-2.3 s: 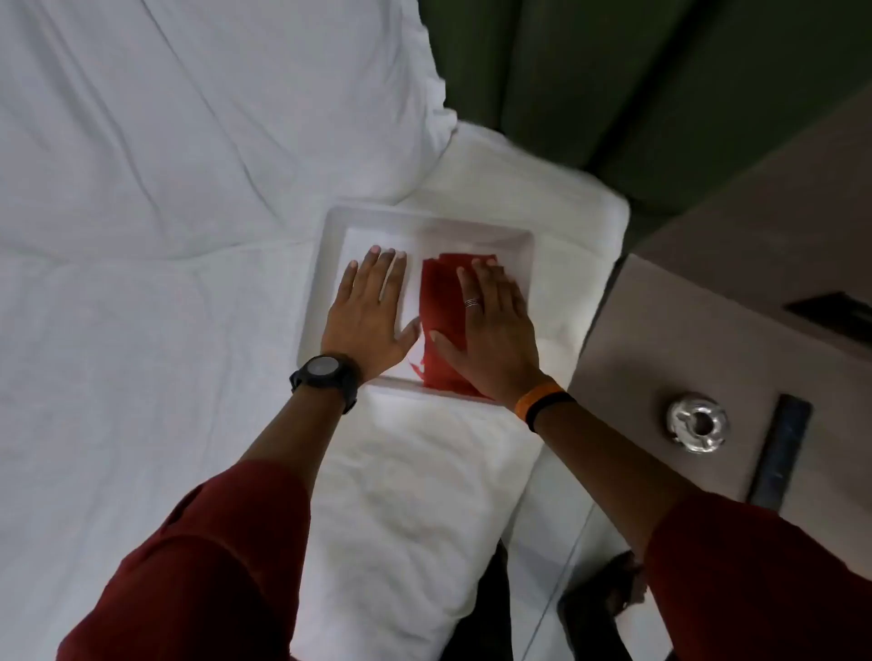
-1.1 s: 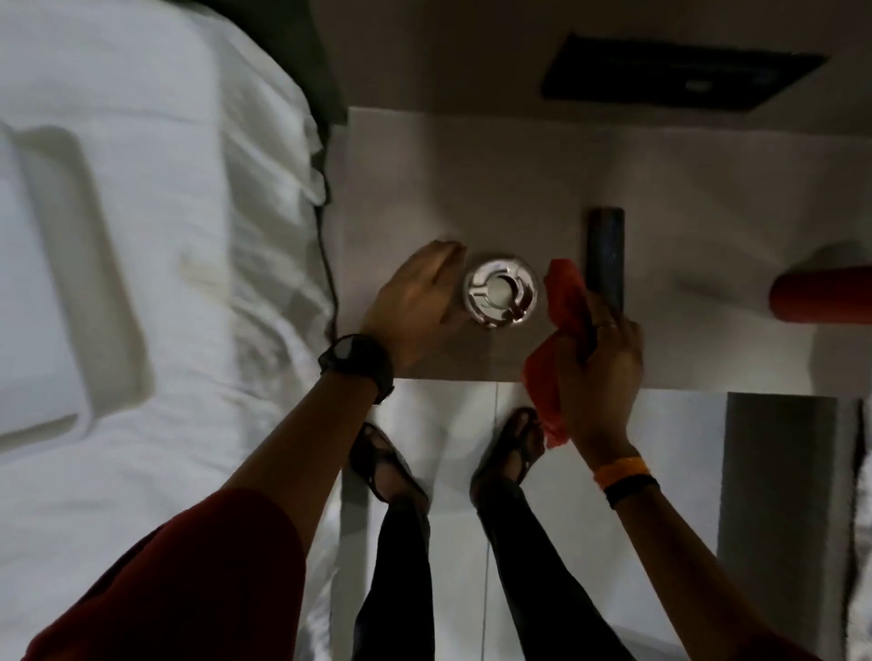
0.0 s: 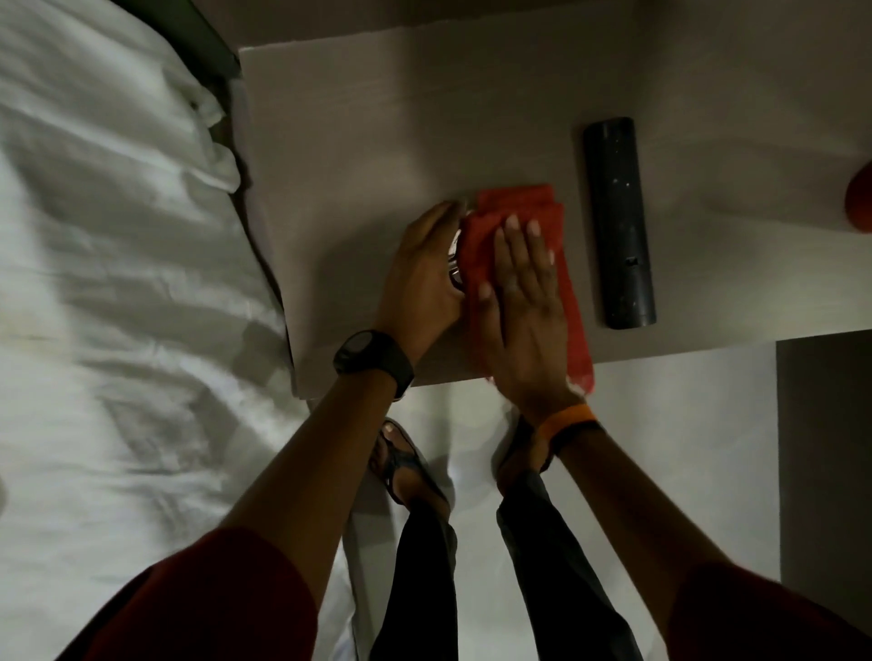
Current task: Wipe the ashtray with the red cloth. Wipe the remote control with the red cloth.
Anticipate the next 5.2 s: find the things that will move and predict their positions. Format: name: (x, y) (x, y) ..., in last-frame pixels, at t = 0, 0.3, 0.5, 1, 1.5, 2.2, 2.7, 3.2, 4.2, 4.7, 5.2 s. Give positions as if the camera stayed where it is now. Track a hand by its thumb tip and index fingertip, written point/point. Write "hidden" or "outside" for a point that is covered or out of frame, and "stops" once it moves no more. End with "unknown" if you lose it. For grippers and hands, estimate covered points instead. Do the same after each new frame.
red cloth: (525, 279) (523, 235) (525, 228) (536, 282) (536, 264) (545, 290) (541, 298) (544, 295) (670, 256) (665, 235) (665, 121)
round metal ashtray: (463, 262) (478, 284) (482, 284) (475, 275) (485, 295) (483, 290) (476, 291) (478, 287) (458, 283) stops
black remote control: (619, 223) (619, 223) (619, 223) (619, 223) (619, 223) (619, 223) (619, 223) (619, 223) (628, 213) (631, 227) (653, 289)
left hand: (480, 276)/(455, 213) (495, 313)/(451, 257) (515, 307)/(472, 236) (492, 296)/(454, 231) (510, 342)/(453, 290) (502, 319)/(470, 242) (498, 317)/(474, 244) (502, 330)/(464, 247) (610, 221)/(607, 221) (620, 229)/(667, 229) (639, 248)/(673, 264)
right hand: (487, 283)/(507, 230) (498, 245)/(494, 195) (491, 233)/(486, 179) (510, 279)/(526, 226) (515, 261)/(517, 213) (509, 300)/(524, 245) (511, 320)/(526, 265) (518, 299)/(530, 244) (660, 267)/(661, 221) (660, 270)/(674, 210) (700, 120)/(685, 106)

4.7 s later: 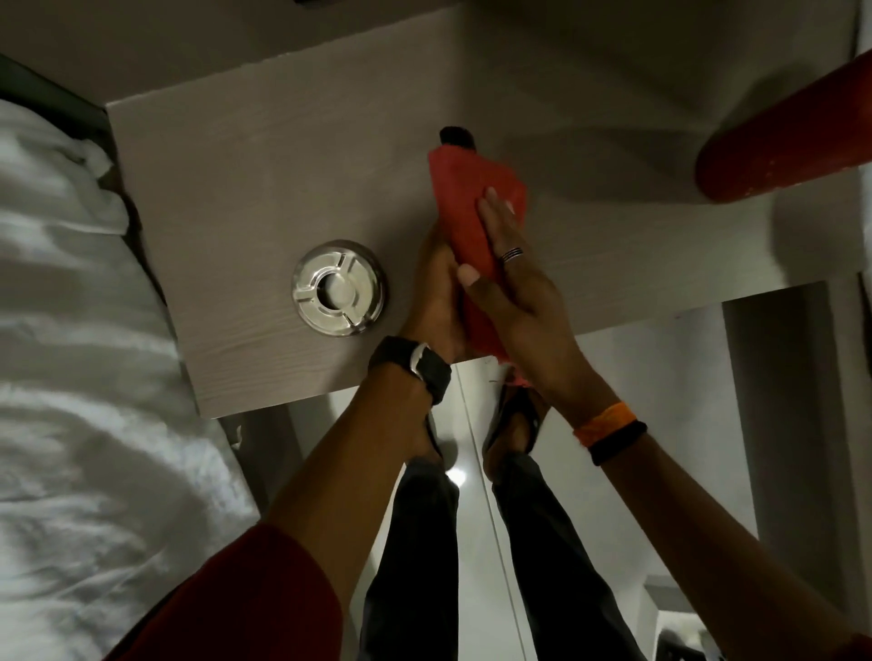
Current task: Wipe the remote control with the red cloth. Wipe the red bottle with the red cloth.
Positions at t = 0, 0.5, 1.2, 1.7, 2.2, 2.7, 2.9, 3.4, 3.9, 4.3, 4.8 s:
red cloth: (477, 232) (489, 121) (639, 259) (713, 314) (838, 97) (810, 110) (834, 108) (805, 146) (856, 130) (799, 87) (810, 183)
black remote control: (470, 225) (489, 282) (485, 212) (497, 246) stops
red bottle with black cap: (804, 134) (804, 134) (804, 134) (804, 134) (651, 80) (640, 88) (640, 85) (645, 107) (667, 107) (640, 73) (657, 131)
left hand: (454, 229)/(503, 224) (463, 247)/(505, 257) (511, 207)/(461, 211) (705, 167)/(629, 100) outside outside outside (856, 64)/outside outside outside outside
right hand: (472, 267)/(488, 206) (514, 117)/(508, 104) (689, 248)/(687, 217) (793, 315)/(783, 287) outside outside/(828, 84) outside/(833, 62) (849, 88)/(830, 97) outside (804, 125)/(826, 93) outside/(836, 178)

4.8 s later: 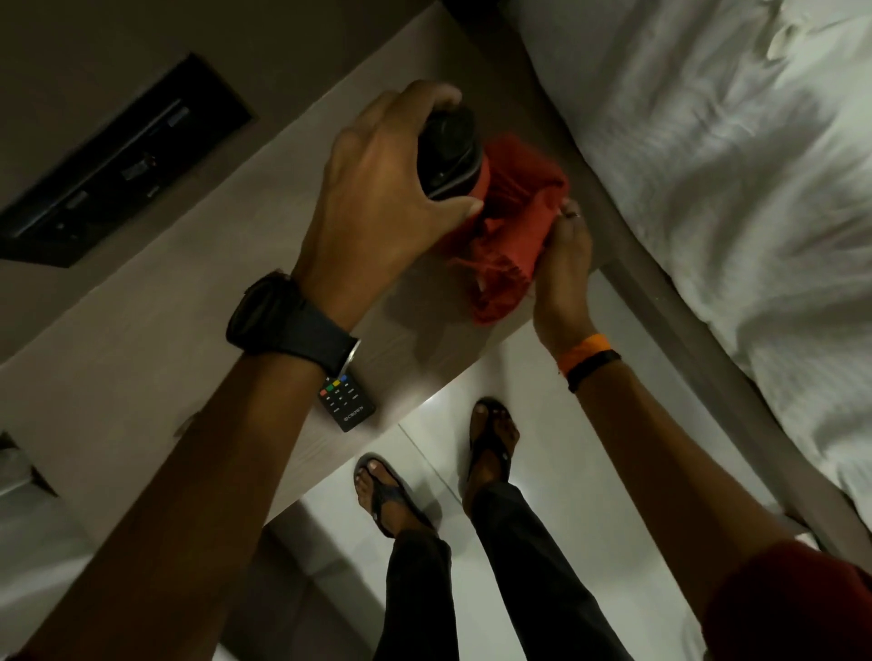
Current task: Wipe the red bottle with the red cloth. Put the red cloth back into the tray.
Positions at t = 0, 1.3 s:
red cloth: (515, 221) outside
left hand: (482, 205)/(446, 93) outside
right hand: (559, 214)/(533, 208) outside

